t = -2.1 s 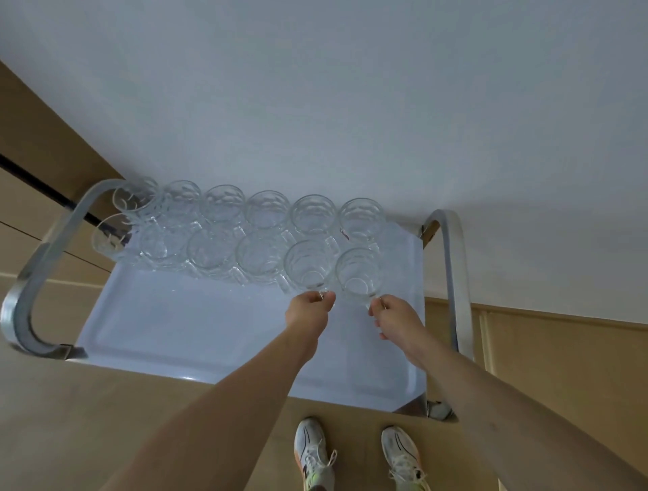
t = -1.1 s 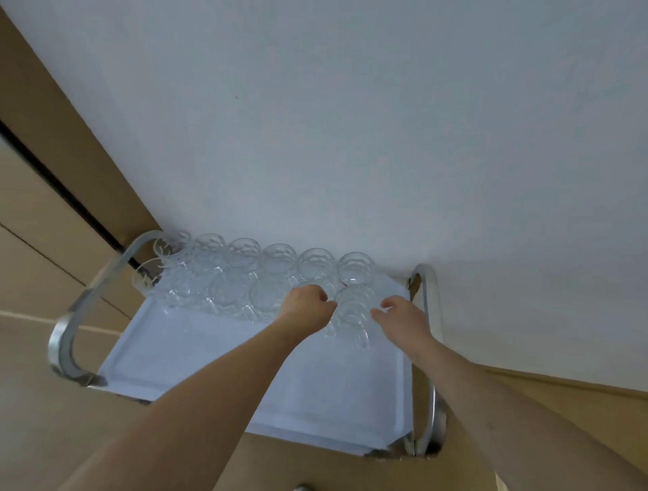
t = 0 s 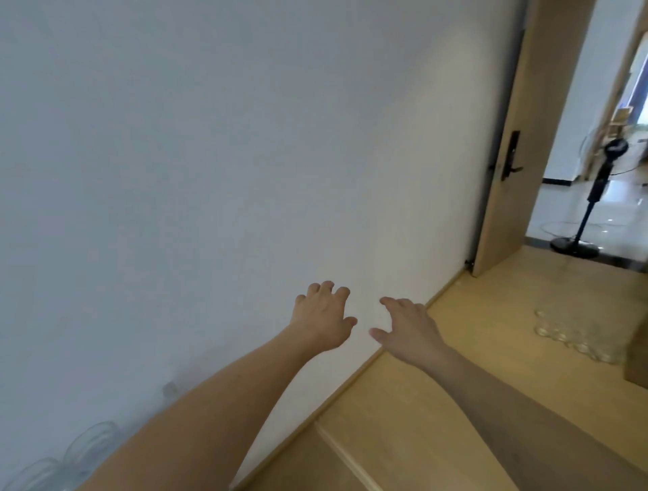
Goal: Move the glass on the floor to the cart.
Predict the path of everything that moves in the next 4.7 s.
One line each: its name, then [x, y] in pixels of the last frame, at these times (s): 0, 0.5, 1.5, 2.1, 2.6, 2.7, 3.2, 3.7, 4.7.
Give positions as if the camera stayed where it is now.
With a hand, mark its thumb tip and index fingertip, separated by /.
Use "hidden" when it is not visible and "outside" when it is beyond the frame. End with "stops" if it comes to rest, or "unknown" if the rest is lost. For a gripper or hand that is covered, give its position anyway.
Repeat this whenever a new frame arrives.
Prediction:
left hand: [354, 314]/[342, 289] [528, 328]/[509, 304] [523, 278]/[518, 268] [560, 259]/[553, 251] [583, 256]/[574, 250] [586, 255]/[578, 249] [585, 246]/[578, 244] [590, 248]/[581, 248] [607, 269]/[596, 272]
right hand: [369, 324]/[382, 295] [548, 344]/[565, 318] [533, 292]/[556, 287] [570, 272]/[589, 269] [598, 267]/[613, 268] [599, 267]/[613, 269] [595, 256]/[608, 260] [599, 255]/[611, 261] [620, 279]/[625, 286]

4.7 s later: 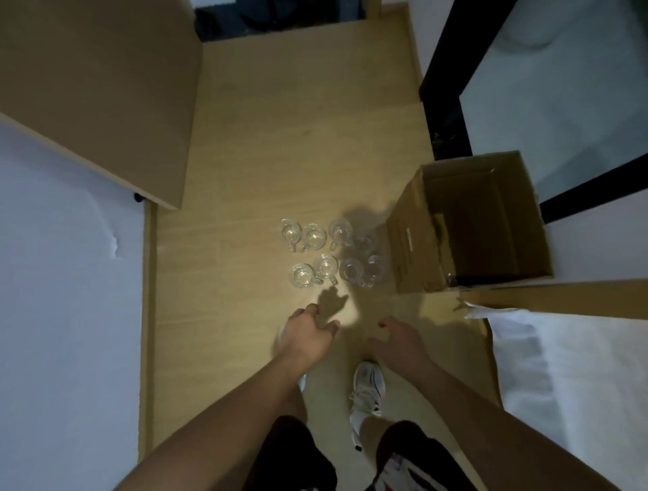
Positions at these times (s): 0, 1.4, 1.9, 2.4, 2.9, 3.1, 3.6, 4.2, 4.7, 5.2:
clear dimpled glass mug: [351, 270] [351, 270] [347, 275] [348, 290] [327, 260] [299, 195] outside outside hidden hidden
clear dimpled glass mug: [375, 266] [375, 266] [380, 275] [387, 305] [389, 280] [383, 218] outside outside hidden hidden
left hand: [337, 319]/[322, 312] [367, 285]/[368, 283] [361, 294]/[359, 293] [354, 308]/[352, 311] [336, 282]/[331, 285] [308, 218]/[302, 223] outside unknown
right hand: [367, 341]/[377, 326] [369, 283]/[365, 282] [373, 290]/[373, 289] [378, 318]/[378, 318] [375, 296]/[376, 298] [363, 237]/[363, 241] outside outside unknown

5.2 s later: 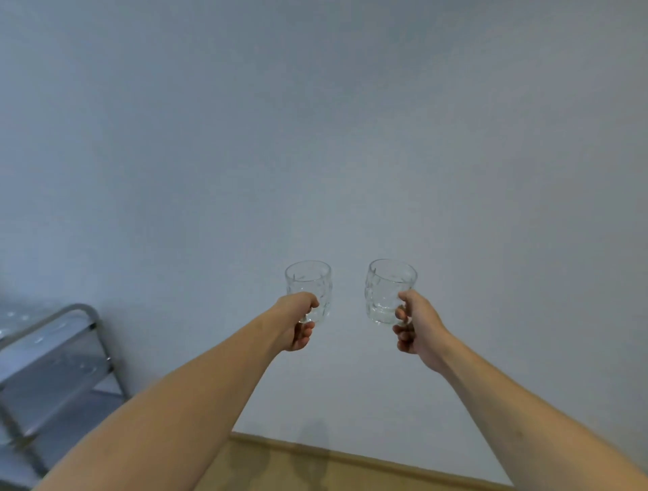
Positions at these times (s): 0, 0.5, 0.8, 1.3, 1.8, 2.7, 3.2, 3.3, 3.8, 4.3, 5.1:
clear dimpled glass mug: [309, 289] [107, 337] outside outside outside outside outside outside outside outside outside
clear dimpled glass mug: [390, 291] [186, 310] [78, 317] outside outside outside outside outside outside outside outside
left hand: [316, 309]/[311, 313] [120, 353]/[115, 361] outside outside outside outside outside outside outside outside outside
right hand: [399, 298]/[405, 317] [203, 313]/[209, 327] [100, 316]/[109, 327] outside/[1, 322] outside outside outside outside outside outside outside

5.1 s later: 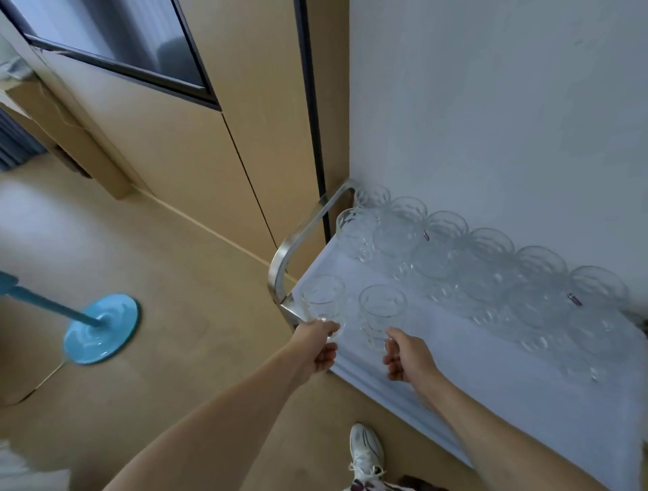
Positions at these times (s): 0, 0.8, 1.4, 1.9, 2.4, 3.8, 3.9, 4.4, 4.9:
clear dimpled glass mug: [323, 302] [334, 271] [340, 259] [340, 257] hidden hidden hidden hidden hidden
clear dimpled glass mug: [383, 314] [376, 286] [378, 276] [376, 275] [376, 276] hidden hidden hidden hidden
left hand: [338, 325]/[334, 328] [349, 292]/[349, 306] [352, 286]/[343, 299] [350, 291]/[343, 299] [368, 255]/[366, 255] unknown
right hand: [387, 331]/[391, 355] [386, 310]/[385, 330] [386, 299]/[382, 319] [387, 297]/[385, 309] [406, 291]/[422, 294] unknown

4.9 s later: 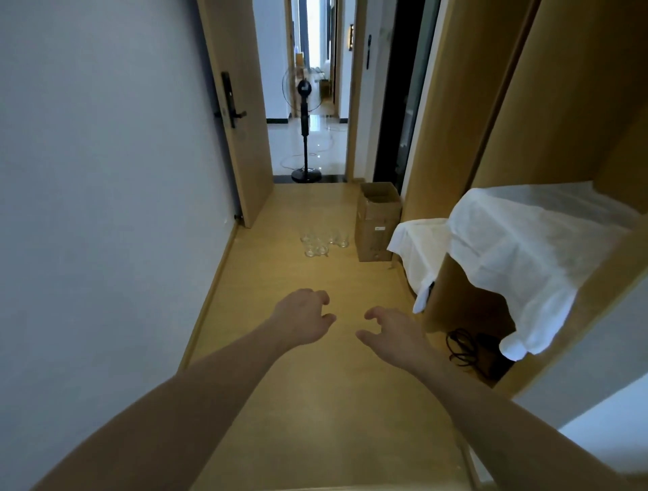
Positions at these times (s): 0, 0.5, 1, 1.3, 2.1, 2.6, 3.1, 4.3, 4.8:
left hand: [334, 312]/[325, 298] [327, 272]/[319, 264] [332, 215]/[325, 211] [331, 200]/[324, 197] [308, 167]/[304, 167] [309, 167]/[305, 166] [320, 167]/[316, 169] [320, 241]/[318, 244] [323, 246]/[321, 247]
right hand: [355, 328]/[365, 314] [343, 287]/[352, 273] [345, 225]/[350, 217] [343, 211]/[348, 205] [315, 179]/[320, 176] [318, 176]/[323, 175] [328, 172]/[332, 172] [326, 238]/[329, 242] [322, 246]/[323, 247]

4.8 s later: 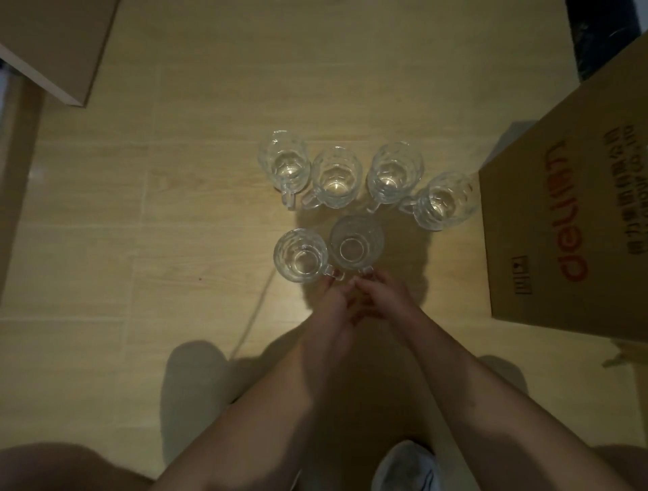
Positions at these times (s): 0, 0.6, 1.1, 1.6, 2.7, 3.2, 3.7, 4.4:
clear dimpled glass mug: [302, 255] [301, 265] [246, 182] hidden hidden hidden hidden hidden
clear dimpled glass mug: [356, 242] [373, 257] [481, 204] hidden hidden hidden hidden hidden
left hand: [359, 284]/[350, 267] [333, 292]/[338, 291] [228, 157]/[274, 297] unknown
right hand: [355, 281]/[356, 281] [368, 287]/[372, 290] [571, 288]/[570, 294] unknown

